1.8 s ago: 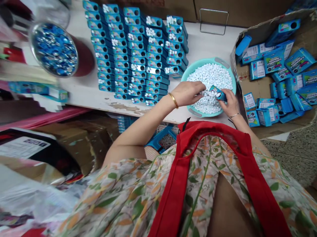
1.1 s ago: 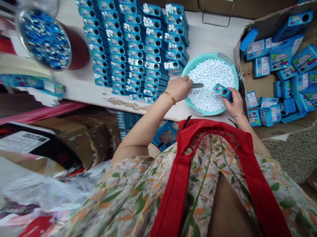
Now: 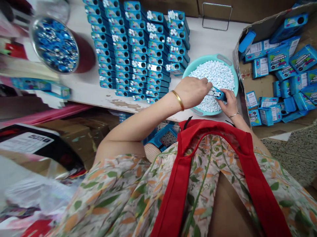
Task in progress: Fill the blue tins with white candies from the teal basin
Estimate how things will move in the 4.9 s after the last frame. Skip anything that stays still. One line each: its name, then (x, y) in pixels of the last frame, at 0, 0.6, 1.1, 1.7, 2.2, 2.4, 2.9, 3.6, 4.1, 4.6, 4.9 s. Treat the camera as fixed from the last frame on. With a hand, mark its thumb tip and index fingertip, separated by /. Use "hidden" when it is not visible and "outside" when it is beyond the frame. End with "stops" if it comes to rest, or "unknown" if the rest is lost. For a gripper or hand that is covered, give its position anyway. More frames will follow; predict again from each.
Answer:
narrow metal scoop: (211, 92) (205, 87) (205, 91) (215, 92) (210, 94) (210, 95) (210, 91) (206, 91) (205, 94) (214, 92) (213, 90)
blue candy tin: (218, 94) (230, 90) (231, 90) (219, 93) (230, 89) (230, 88) (218, 92) (230, 90) (228, 90) (216, 95) (215, 97)
left hand: (205, 92)/(207, 90) (202, 90)/(204, 88) (201, 93)/(203, 90) (209, 93)/(211, 91) (208, 98)/(208, 95) (209, 98)/(209, 95) (204, 93)/(205, 91) (204, 96)/(205, 94) (202, 98)/(202, 94) (208, 94)/(207, 97) (204, 102)/(208, 86)
right hand: (216, 99)/(217, 91) (226, 97)/(232, 88) (227, 97)/(233, 88) (218, 98)/(218, 89) (226, 96)/(232, 87) (227, 95)/(233, 86) (217, 97)/(218, 88) (226, 96)/(232, 86) (225, 95)/(230, 87) (215, 100)/(214, 91) (213, 103)/(213, 94)

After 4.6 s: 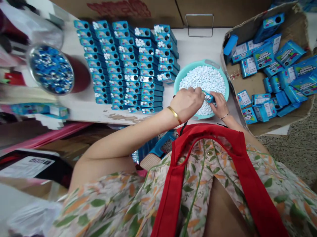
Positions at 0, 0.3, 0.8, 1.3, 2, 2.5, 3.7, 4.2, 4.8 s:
narrow metal scoop: (205, 95) (204, 93) (168, 80) (168, 81) (196, 107) (204, 97) (190, 88) (198, 92) (204, 96)
blue candy tin: (209, 97) (207, 100) (172, 83) (166, 79) (164, 82) stops
blue candy tin: (230, 45) (230, 45) (230, 45) (231, 54) (240, 85) (227, 99) (215, 87) (216, 94) (210, 97)
left hand: (199, 98)/(199, 101) (197, 106)/(199, 90) (169, 90)/(164, 83) (166, 90)/(164, 84) (192, 112)/(192, 111) (204, 99)/(205, 95) (186, 91)/(190, 92) (195, 96)/(196, 92) (199, 97)/(199, 97)
right hand: (209, 102)/(207, 94) (207, 106)/(206, 97) (230, 52)/(241, 44) (226, 49)/(232, 50) (243, 95)/(240, 90) (226, 107)/(231, 98) (214, 91)/(218, 82) (218, 101)/(222, 92) (211, 102)/(210, 95)

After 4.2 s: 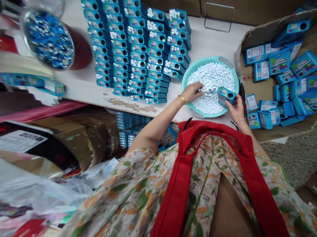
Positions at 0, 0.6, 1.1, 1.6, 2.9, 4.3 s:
narrow metal scoop: (206, 90) (213, 96) (200, 93) (205, 93) (209, 97) (197, 94)
blue candy tin: (226, 96) (219, 98) (231, 93) (233, 93) (232, 91) (226, 92)
left hand: (202, 93)/(204, 89) (208, 96)/(208, 96) (196, 97)/(198, 95) (202, 97)/(204, 93) (209, 99)/(211, 95) (192, 97)/(194, 95)
right hand: (226, 103)/(231, 94) (218, 103)/(218, 95) (229, 101)/(233, 92) (230, 100)/(236, 91) (230, 99)/(237, 89) (226, 99)/(229, 91)

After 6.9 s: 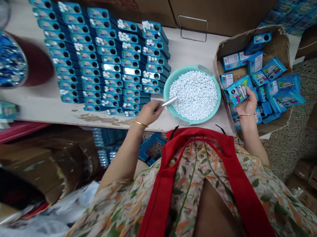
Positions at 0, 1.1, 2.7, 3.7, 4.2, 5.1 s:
narrow metal scoop: (169, 102) (197, 100) (193, 97) (198, 105) (196, 97) (200, 105)
blue candy tin: hidden (216, 114) hidden (204, 107) (211, 102) (206, 108)
left hand: (163, 108)/(164, 104) (195, 104)/(195, 99) (193, 99)/(195, 95) (188, 104)/(191, 105) (193, 103)/(195, 100) (195, 106)/(195, 106)

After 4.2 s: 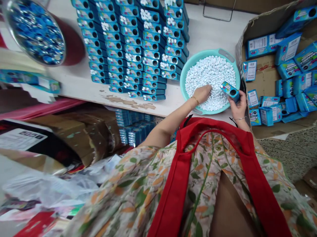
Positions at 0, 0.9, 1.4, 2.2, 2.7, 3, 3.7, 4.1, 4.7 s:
narrow metal scoop: (211, 88) (217, 94) (205, 93) (210, 92) (196, 79) (210, 84) (208, 92) (217, 99) (209, 99)
blue candy tin: (230, 91) (223, 95) (230, 93) (224, 94) (225, 95) (227, 97) (225, 97) (221, 100) (211, 105)
left hand: (207, 93)/(209, 90) (212, 94)/(211, 95) (202, 95)/(205, 94) (203, 93)/(205, 91) (194, 81)/(194, 80) (206, 88)/(209, 86) (202, 94)/(205, 90) (209, 96)/(209, 101) (203, 106)/(202, 98)
right hand: (228, 99)/(234, 91) (220, 100)/(223, 92) (228, 100)/(234, 92) (224, 100)/(226, 92) (224, 101)/(227, 93) (227, 105)/(231, 97) (222, 103)/(226, 96) (218, 103)/(220, 96) (231, 101)/(235, 95)

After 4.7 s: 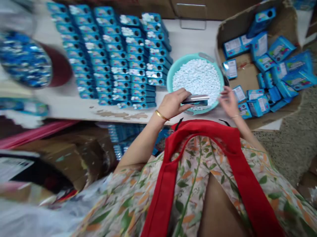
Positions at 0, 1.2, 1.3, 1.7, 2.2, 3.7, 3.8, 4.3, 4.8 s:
narrow metal scoop: (197, 98) (196, 97) (198, 94) (201, 94) (198, 92) (196, 89) (199, 89) (186, 87) (200, 92)
blue candy tin: (198, 103) (155, 87) stops
blue candy tin: (244, 110) (229, 98) (224, 100) (223, 97) (213, 92) (211, 88) (209, 89) (213, 89) (221, 87)
left hand: (192, 105)/(190, 98) (195, 101)/(196, 100) (198, 98)/(199, 97) (200, 95)/(201, 89) (193, 95)/(196, 93) (190, 93)/(193, 89) (192, 92)/(195, 88) (182, 91)/(184, 90) (198, 96)/(201, 92)
right hand: (219, 97)/(222, 91) (229, 102)/(234, 95) (224, 105)/(229, 98) (221, 104)/(226, 96) (215, 99)/(214, 90) (214, 96)/(215, 87) (213, 96)/(213, 87) (215, 96)/(216, 87) (219, 96)/(225, 86)

